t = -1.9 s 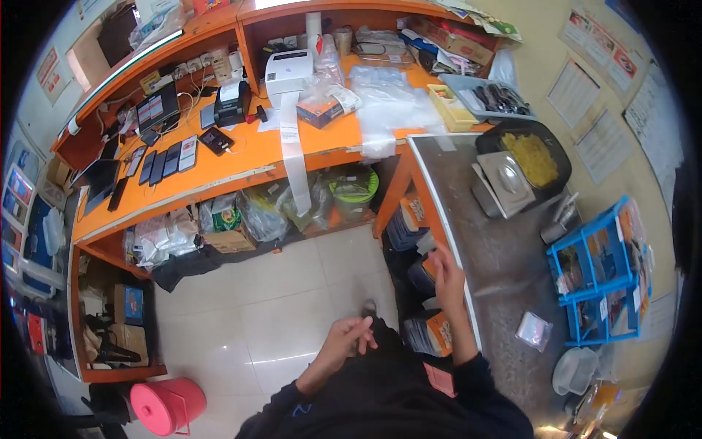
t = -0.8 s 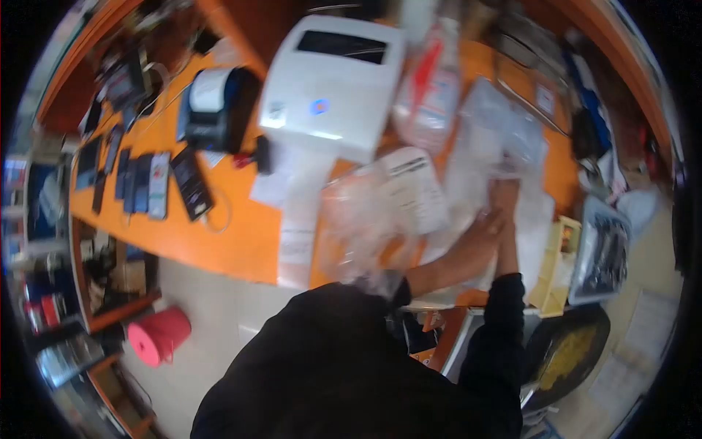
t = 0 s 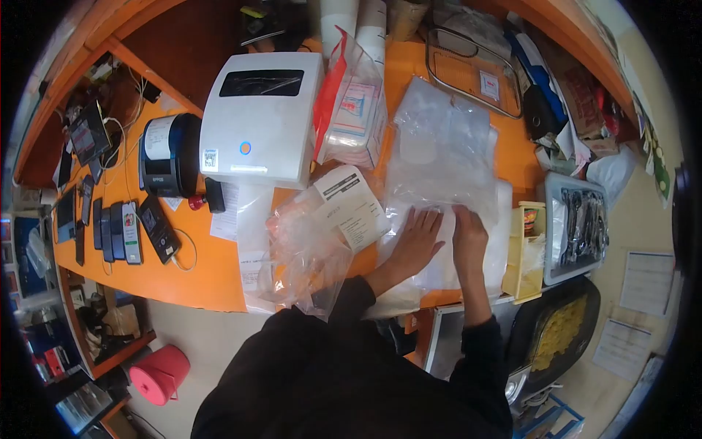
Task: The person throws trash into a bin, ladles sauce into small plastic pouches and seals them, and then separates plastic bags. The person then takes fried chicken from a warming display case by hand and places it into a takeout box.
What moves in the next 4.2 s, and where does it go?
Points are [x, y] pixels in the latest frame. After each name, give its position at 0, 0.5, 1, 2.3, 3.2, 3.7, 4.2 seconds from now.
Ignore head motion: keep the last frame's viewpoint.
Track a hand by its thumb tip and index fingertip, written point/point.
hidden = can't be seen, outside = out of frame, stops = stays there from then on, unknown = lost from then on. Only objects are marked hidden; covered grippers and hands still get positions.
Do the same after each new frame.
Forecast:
clear plastic carrier bag: [441, 184] [386, 308] [284, 379] [308, 366] [270, 364] [274, 376] outside
left hand: [441, 243]/[440, 216] [392, 362]/[413, 320] [291, 396]/[309, 382] [277, 368]/[283, 368] [270, 379]/[266, 381] [276, 393]/[277, 385] [234, 424]/[222, 422]
right hand: [460, 219]/[457, 206] [431, 321]/[420, 316] [312, 388]/[318, 380] [355, 374]/[367, 372] [276, 379]/[278, 378] [284, 394]/[296, 391] outside

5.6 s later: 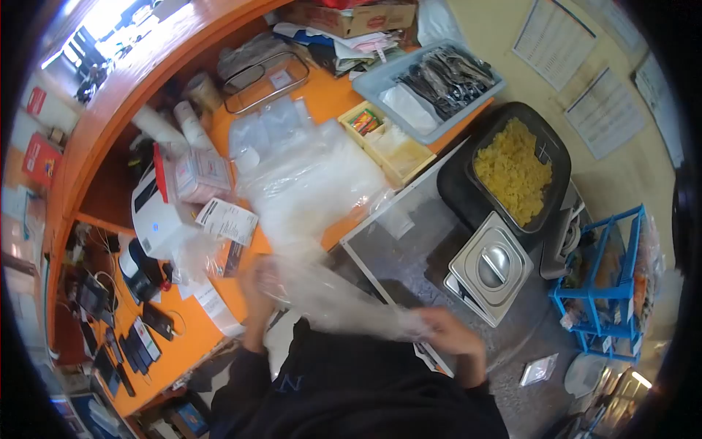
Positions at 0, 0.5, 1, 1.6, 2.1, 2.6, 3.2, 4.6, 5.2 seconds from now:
clear plastic carrier bag: [342, 302] [396, 269] [373, 256] [395, 228] [406, 205] [419, 221] [414, 222] [410, 233] [410, 233]
clear plastic carrier bag: hidden hidden hidden hidden hidden hidden hidden [290, 172] [273, 151]
thin disposable plastic glove: hidden hidden hidden hidden [425, 117] [401, 192] [400, 228] hidden hidden
left hand: [287, 274]/[285, 269] [379, 255]/[380, 252] [335, 246]/[333, 240] [354, 222]/[332, 177] [389, 217]/[396, 198] [376, 227]/[386, 217] [390, 253]/[400, 207] [270, 181]/[261, 162] [301, 189]/[295, 170]
right hand: [415, 314]/[407, 312] [400, 233]/[415, 206] [363, 262]/[357, 232] [429, 150]/[442, 150] [427, 108]/[429, 112] [385, 226]/[387, 217] [399, 231]/[405, 229] [287, 185]/[285, 179] [282, 166]/[275, 162]

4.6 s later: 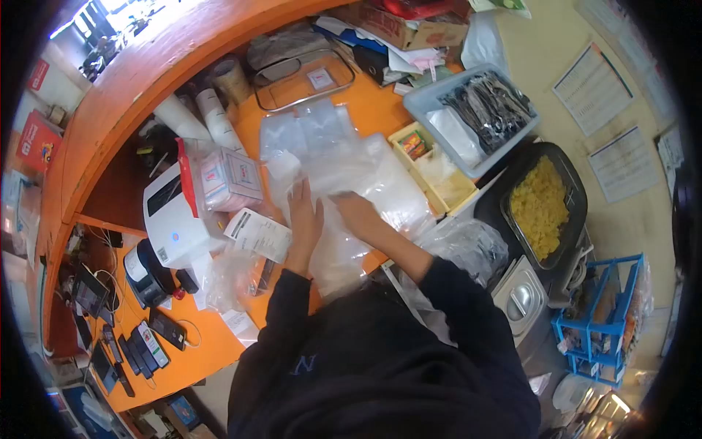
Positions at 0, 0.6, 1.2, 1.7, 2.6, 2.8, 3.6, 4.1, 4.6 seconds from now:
clear plastic carrier bag: [340, 192] [318, 164] [526, 308] [539, 354] [492, 396] [502, 401] [472, 381] [438, 360] [458, 351]
stack of small zip pouches: [540, 384] [540, 384] [540, 384] [540, 384] [540, 384] [540, 384] [530, 362] [480, 264] [454, 254]
left hand: [316, 199]/[309, 177] [345, 208]/[337, 186] [285, 302]/[359, 238] [462, 400]/[511, 381] [475, 389]/[473, 388] [492, 399]/[493, 391] [446, 398]/[447, 394] [412, 367]/[412, 363] [438, 373]/[438, 366]
right hand: [336, 206]/[333, 199] [327, 182]/[320, 176] [512, 170]/[489, 168] [563, 293]/[559, 299] [519, 405]/[516, 408] [529, 402]/[526, 403] [529, 358]/[544, 367] [479, 262]/[513, 243] [468, 362]/[480, 360]

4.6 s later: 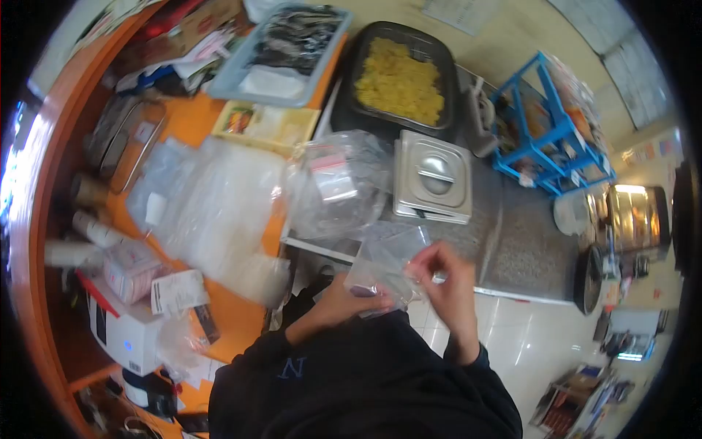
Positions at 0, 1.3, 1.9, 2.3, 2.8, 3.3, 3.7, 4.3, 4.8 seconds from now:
clear plastic carrier bag: [386, 267] [557, 279] [549, 267] [546, 260] [555, 283] [556, 295] [586, 310] [533, 298] [487, 239]
left hand: [388, 301]/[385, 293] [526, 279]/[524, 276] [521, 275]/[517, 267] [519, 278]/[516, 269] [521, 284]/[522, 268] [528, 285]/[529, 285] [534, 330]/[547, 323] [484, 275]/[491, 251] [448, 249]/[446, 248]
right hand: [401, 272]/[417, 260] [544, 292]/[548, 287] [538, 282]/[533, 281] [523, 275]/[526, 272] [566, 271]/[561, 275] [555, 295]/[567, 282] [602, 302]/[604, 299] [556, 299]/[549, 310] [476, 249]/[484, 229]

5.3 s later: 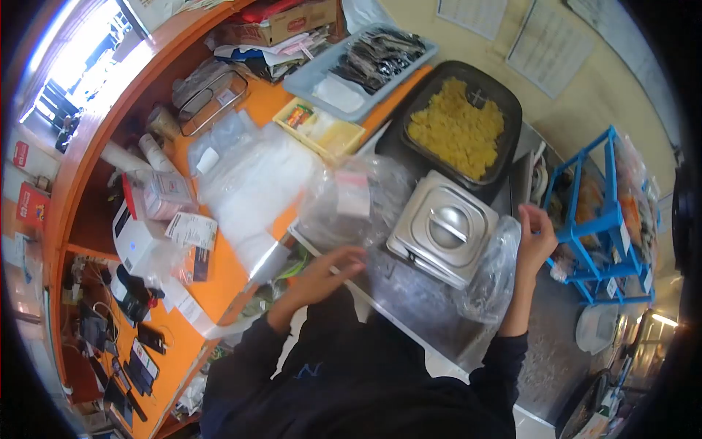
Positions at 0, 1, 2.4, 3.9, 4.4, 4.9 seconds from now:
clear plastic carrier bag: [490, 272] [490, 272] [490, 272] [490, 272] [493, 267] [463, 251]
stack of whitish plastic gloves: [339, 93] [343, 78] [332, 74] [339, 94] [339, 94] hidden
thin disposable plastic glove: hidden hidden [320, 33] [532, 277] [515, 258] hidden
left hand: [359, 269]/[362, 254] [319, 60]/[331, 63] [309, 55]/[310, 55] [453, 316]/[482, 301] [484, 320]/[490, 313] [473, 249]/[473, 245]
right hand: [522, 209]/[526, 209] [335, 41]/[344, 45] [329, 27]/[337, 29] [537, 293]/[541, 283] [496, 271]/[494, 268] [489, 264]/[492, 263]

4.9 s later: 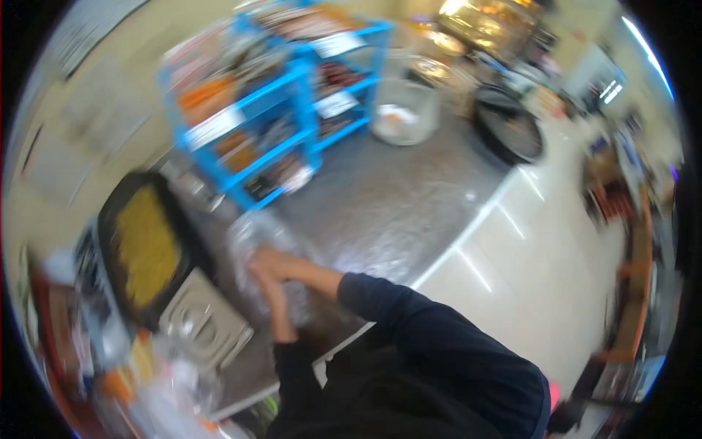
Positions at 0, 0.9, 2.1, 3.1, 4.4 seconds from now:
glass display case door: hidden [590, 78] [590, 78] [489, 33] [540, 32]
left hand: [259, 263]/[259, 255] [568, 161]/[567, 155] [569, 91]/[569, 88] [524, 41]/[522, 37] [563, 82]/[559, 80]
right hand: [259, 271]/[260, 265] [552, 225]/[551, 218] [542, 70]/[541, 77] [544, 71]/[541, 61] [520, 31]/[518, 20]

